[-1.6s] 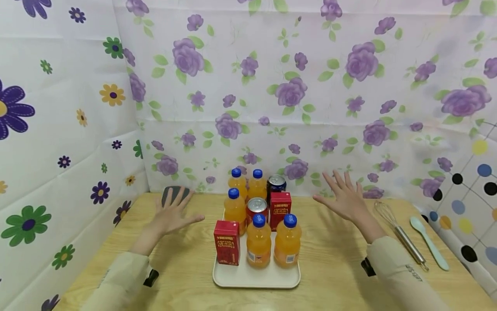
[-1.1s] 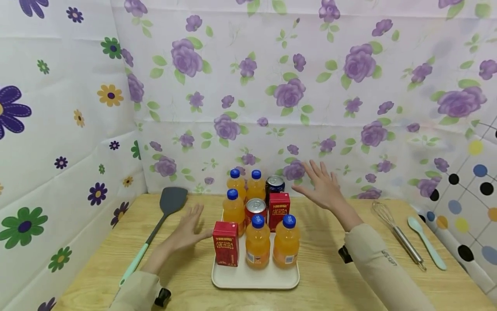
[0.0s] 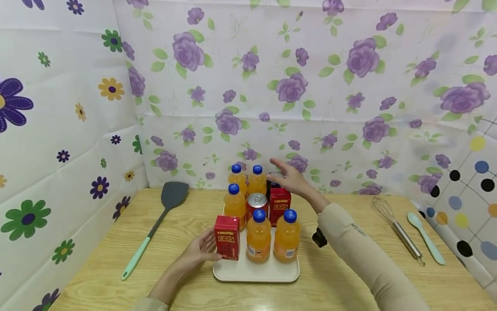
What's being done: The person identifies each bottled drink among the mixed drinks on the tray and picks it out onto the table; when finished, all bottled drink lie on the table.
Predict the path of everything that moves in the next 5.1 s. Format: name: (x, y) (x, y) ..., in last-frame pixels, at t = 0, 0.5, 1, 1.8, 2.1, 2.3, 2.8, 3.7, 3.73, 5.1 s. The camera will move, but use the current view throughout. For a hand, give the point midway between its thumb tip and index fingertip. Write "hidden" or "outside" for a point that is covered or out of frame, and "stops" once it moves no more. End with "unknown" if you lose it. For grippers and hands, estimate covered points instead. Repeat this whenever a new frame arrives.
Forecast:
orange drink bottle with blue cap: (257, 184) (257, 184) (257, 184) (258, 185) (258, 185) (258, 184) (258, 180) (284, 148) (286, 148) (342, 174)
right hand: (265, 166) (257, 167) (251, 170) (252, 172) (253, 170) (255, 168) (255, 164) (283, 122) (285, 122) (342, 150)

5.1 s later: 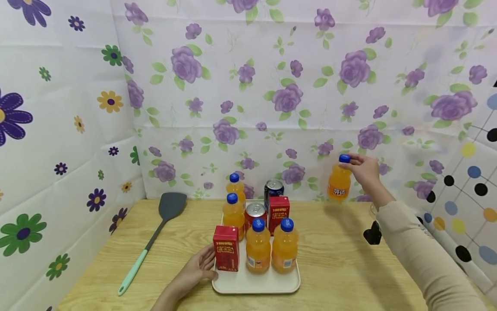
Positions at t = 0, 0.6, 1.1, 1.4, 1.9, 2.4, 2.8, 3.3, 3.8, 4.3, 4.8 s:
orange drink bottle with blue cap: (339, 181) (344, 191) (347, 197) stops
right hand: (338, 158) (342, 169) (345, 175) (346, 175) (346, 167) (325, 159) (296, 161) (266, 159) (243, 170) (233, 177) (230, 178)

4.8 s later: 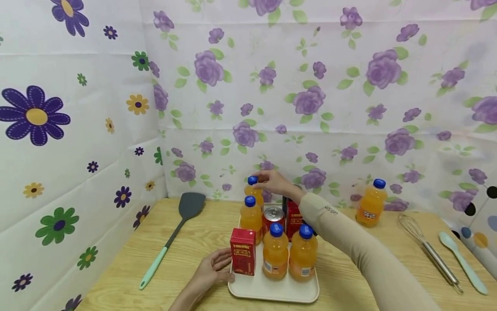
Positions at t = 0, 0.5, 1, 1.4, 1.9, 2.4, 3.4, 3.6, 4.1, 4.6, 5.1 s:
orange drink bottle with blue cap: (253, 194) (253, 194) (253, 195) (255, 194) (260, 183) (266, 170) (316, 154) (330, 157) (343, 176) (343, 190) (340, 202)
right hand: (248, 181) (247, 182) (248, 181) (251, 179) (255, 162) (262, 148) (316, 126) (331, 130) (342, 150) (341, 165) (338, 176)

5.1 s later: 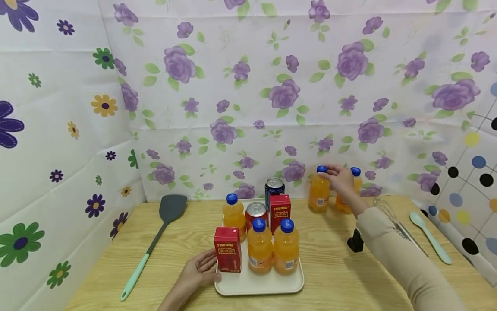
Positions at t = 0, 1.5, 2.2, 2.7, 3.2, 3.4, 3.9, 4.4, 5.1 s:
orange drink bottle with blue cap: (286, 249) (286, 249) (286, 249) (286, 249) (286, 249) (286, 248) (285, 248) (286, 248) (299, 229)
right hand: (317, 167) (299, 161) (277, 201) (277, 218) (278, 225) (279, 226) (276, 230) (278, 229) (295, 207)

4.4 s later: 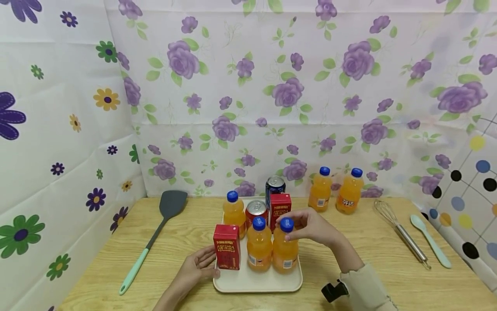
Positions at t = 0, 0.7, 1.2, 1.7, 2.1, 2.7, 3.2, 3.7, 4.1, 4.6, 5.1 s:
orange drink bottle with blue cap: (285, 247) (299, 229) (336, 212) (355, 208) (362, 212) stops
right hand: (278, 228) (296, 206) (333, 187) (352, 184) (357, 186) (363, 187) (362, 188) (357, 178) (332, 182) (291, 199) (263, 215)

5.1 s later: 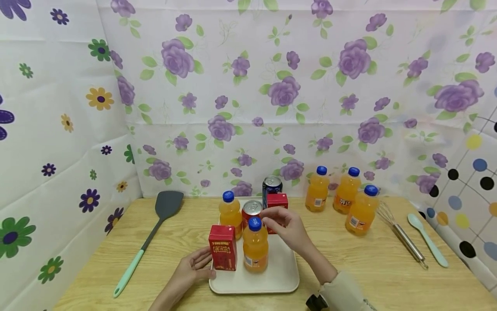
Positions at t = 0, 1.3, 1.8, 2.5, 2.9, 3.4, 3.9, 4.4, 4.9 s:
orange drink bottle with blue cap: (256, 247) (256, 247) (271, 233) (319, 208) (328, 209) (329, 213) stops
right hand: (259, 215) (244, 225) (263, 209) (312, 185) (320, 188) (324, 194) (325, 196) (323, 192) (327, 180)

